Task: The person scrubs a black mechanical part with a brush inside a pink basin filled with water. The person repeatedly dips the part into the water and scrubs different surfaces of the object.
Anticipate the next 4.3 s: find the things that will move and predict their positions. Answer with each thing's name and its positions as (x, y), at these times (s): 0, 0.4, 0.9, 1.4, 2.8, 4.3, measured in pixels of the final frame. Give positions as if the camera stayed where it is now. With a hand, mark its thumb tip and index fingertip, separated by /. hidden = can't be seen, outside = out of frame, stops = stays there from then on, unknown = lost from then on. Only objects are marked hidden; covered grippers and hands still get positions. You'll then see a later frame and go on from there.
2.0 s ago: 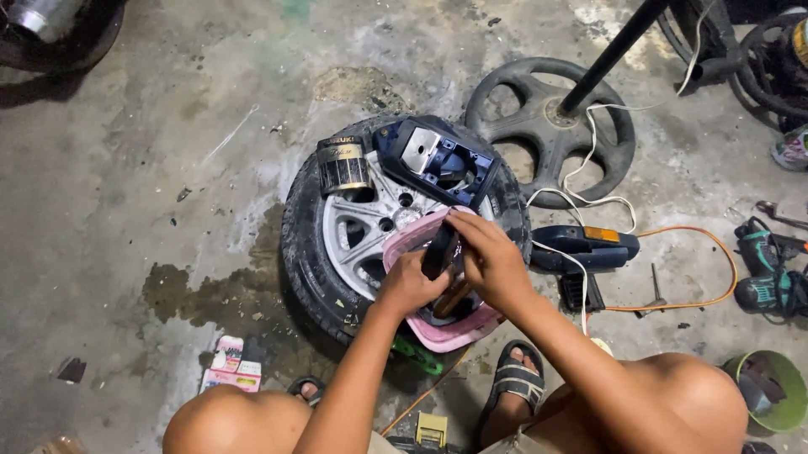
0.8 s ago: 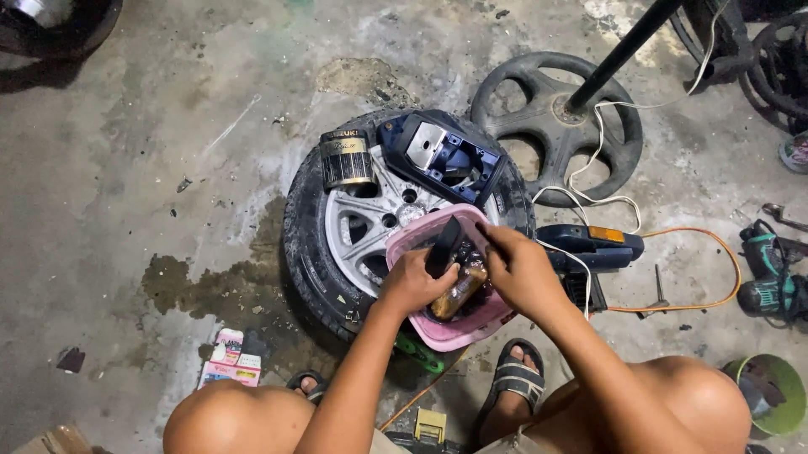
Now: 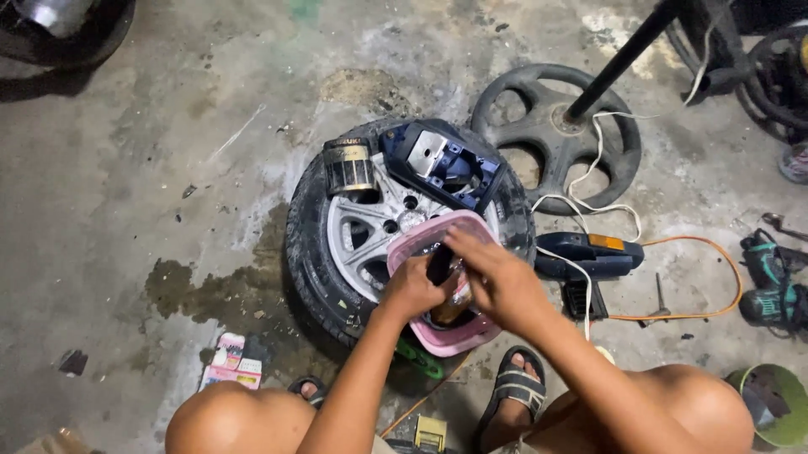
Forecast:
small piece of sandpaper: (452, 233) (454, 232) (460, 251) (456, 226) (448, 226) hidden
right hand: (469, 267)/(445, 243) (468, 272)/(441, 249) (481, 250)/(454, 236) (472, 253)/(447, 234) (454, 264)/(445, 232) (462, 275)/(473, 281)

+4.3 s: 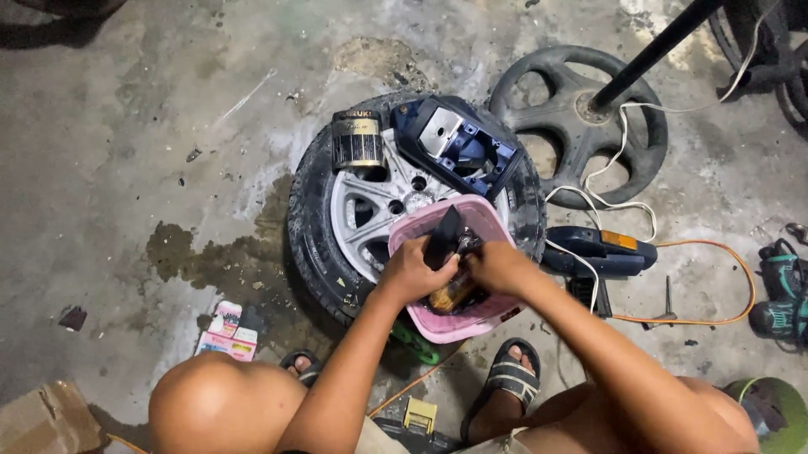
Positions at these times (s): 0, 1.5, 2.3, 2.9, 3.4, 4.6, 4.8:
small piece of sandpaper: hidden (463, 220) (470, 208) (452, 217) (469, 194) (458, 214) (448, 218)
right hand: (467, 262)/(476, 269) (455, 256)/(449, 216) (465, 240)/(455, 201) (450, 251)/(441, 211) (469, 219)/(463, 197) (459, 243)/(457, 208) (452, 254)/(450, 213)

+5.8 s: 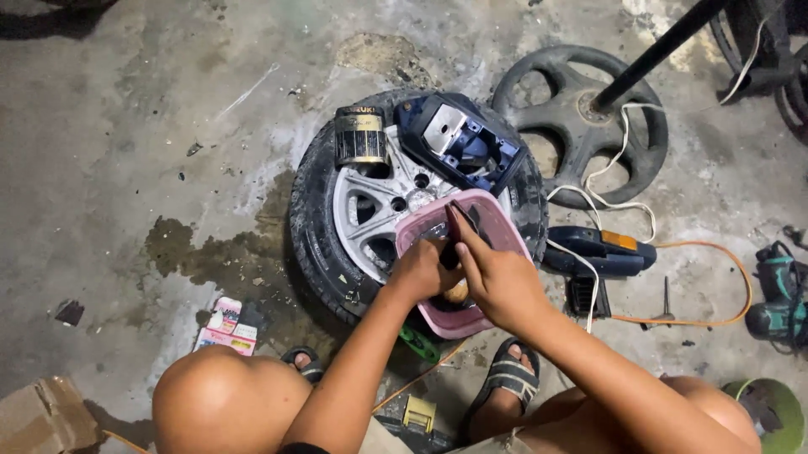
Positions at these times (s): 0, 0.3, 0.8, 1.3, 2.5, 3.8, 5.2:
black plastic part: (448, 252) (448, 247) (441, 247) (445, 232) (447, 249) (451, 260) (450, 259)
small piece of sandpaper: (454, 211) (459, 204) (452, 214) (470, 233) (487, 240) (469, 223) (480, 212)
left hand: (467, 261)/(448, 267) (469, 264)/(449, 269) (466, 263)/(445, 269) (463, 252)/(444, 264) (464, 268)/(455, 258) (453, 281)/(452, 281) (461, 281)/(446, 283)
right hand: (461, 251)/(450, 213) (465, 241)/(450, 199) (455, 252)/(440, 211) (465, 236)/(465, 236) (467, 264)/(466, 240) (465, 256)/(458, 242) (481, 224)/(481, 201)

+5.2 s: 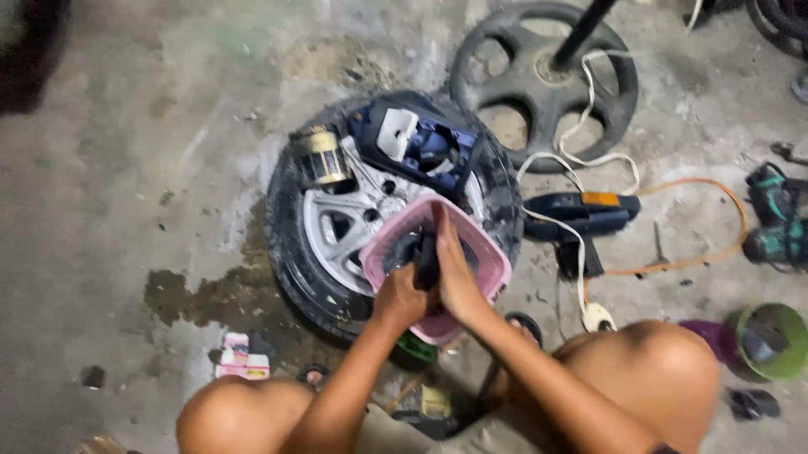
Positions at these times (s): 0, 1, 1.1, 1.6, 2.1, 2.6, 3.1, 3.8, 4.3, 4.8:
black plastic part: (427, 261) (427, 257) (428, 263) (423, 257) (425, 261) (417, 255) (402, 261) (409, 257) stops
small piece of sandpaper: (439, 217) (443, 221) (449, 212) (437, 206) (437, 217) (451, 240) (440, 246) (419, 256) (404, 275) (411, 242)
left hand: (440, 280)/(427, 284) (441, 277)/(435, 279) (439, 280)/(432, 284) (444, 281)/(429, 281) (433, 276)/(434, 276) (432, 273)/(409, 227) (423, 275)/(401, 235) (430, 278)/(403, 220) (435, 283)/(407, 218) (437, 280)/(410, 218)
right hand: (440, 232)/(441, 203) (436, 241)/(444, 206) (439, 235)/(445, 203) (440, 233)/(438, 205) (437, 250)/(437, 213) (452, 253)/(456, 249) (449, 278)/(454, 280) (432, 262)/(418, 255) (420, 272)/(402, 272) (426, 250)/(411, 247)

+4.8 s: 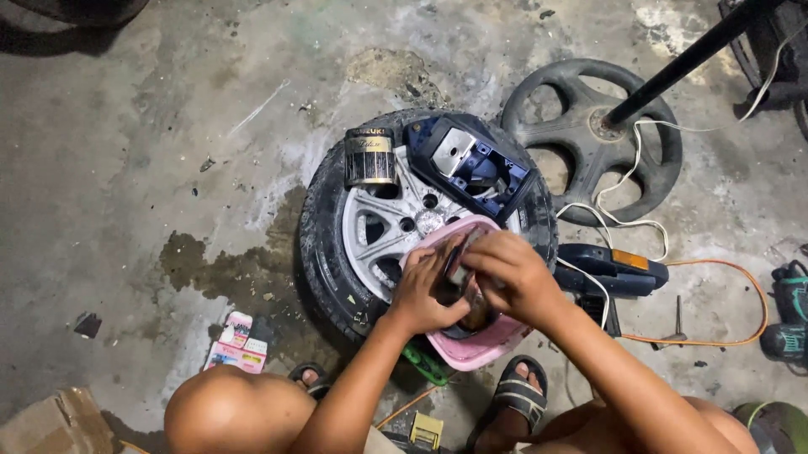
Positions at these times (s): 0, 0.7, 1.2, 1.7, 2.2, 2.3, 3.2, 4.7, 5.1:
small piece of sandpaper: (463, 257) (467, 258) (460, 295) (467, 264) (490, 257) (488, 258) (471, 271) (467, 278) (458, 279)
left hand: (472, 303)/(462, 235) (474, 308)/(463, 236) (447, 283)/(458, 247) (472, 309)/(466, 240) stops
right hand: (477, 269)/(462, 263) (476, 276)/(462, 262) (470, 312)/(453, 297) (477, 278)/(463, 264) (488, 268)/(491, 260) (483, 290)/(486, 285) (491, 291)/(468, 271) (474, 300)/(462, 277) (472, 301)/(459, 281)

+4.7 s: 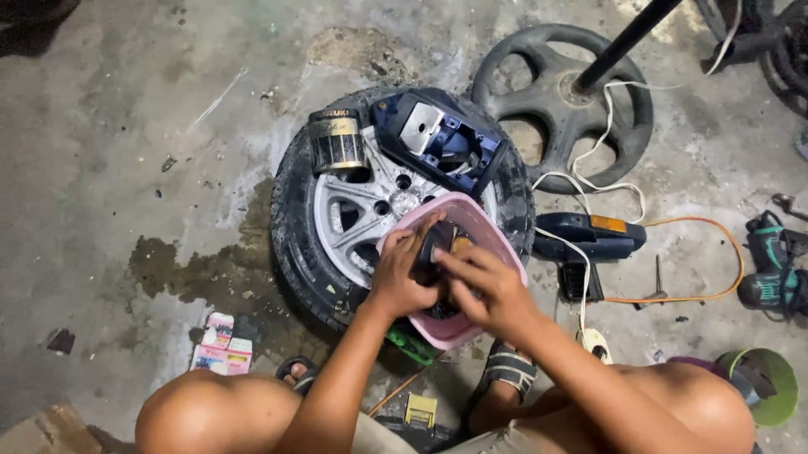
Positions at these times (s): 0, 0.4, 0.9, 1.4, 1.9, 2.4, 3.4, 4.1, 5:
small piece of sandpaper: (441, 256) (432, 258) (442, 241) (448, 245) (448, 232) (455, 230) (448, 226) (452, 225) (454, 243)
left hand: (447, 281)/(437, 213) (445, 283)/(436, 211) (448, 284)/(434, 209) (449, 277)/(432, 207) (454, 274)/(444, 207) (462, 276)/(445, 208) (451, 267)/(441, 204) (454, 271)/(442, 207) (457, 261)/(441, 206)
right hand: (449, 278)/(435, 255) (448, 279)/(433, 260) (454, 266)/(442, 247) (456, 280)/(443, 243) (448, 252)/(444, 219) (453, 249)/(452, 224) (445, 243)/(442, 219) (452, 242)/(442, 230) (453, 264)/(446, 274)

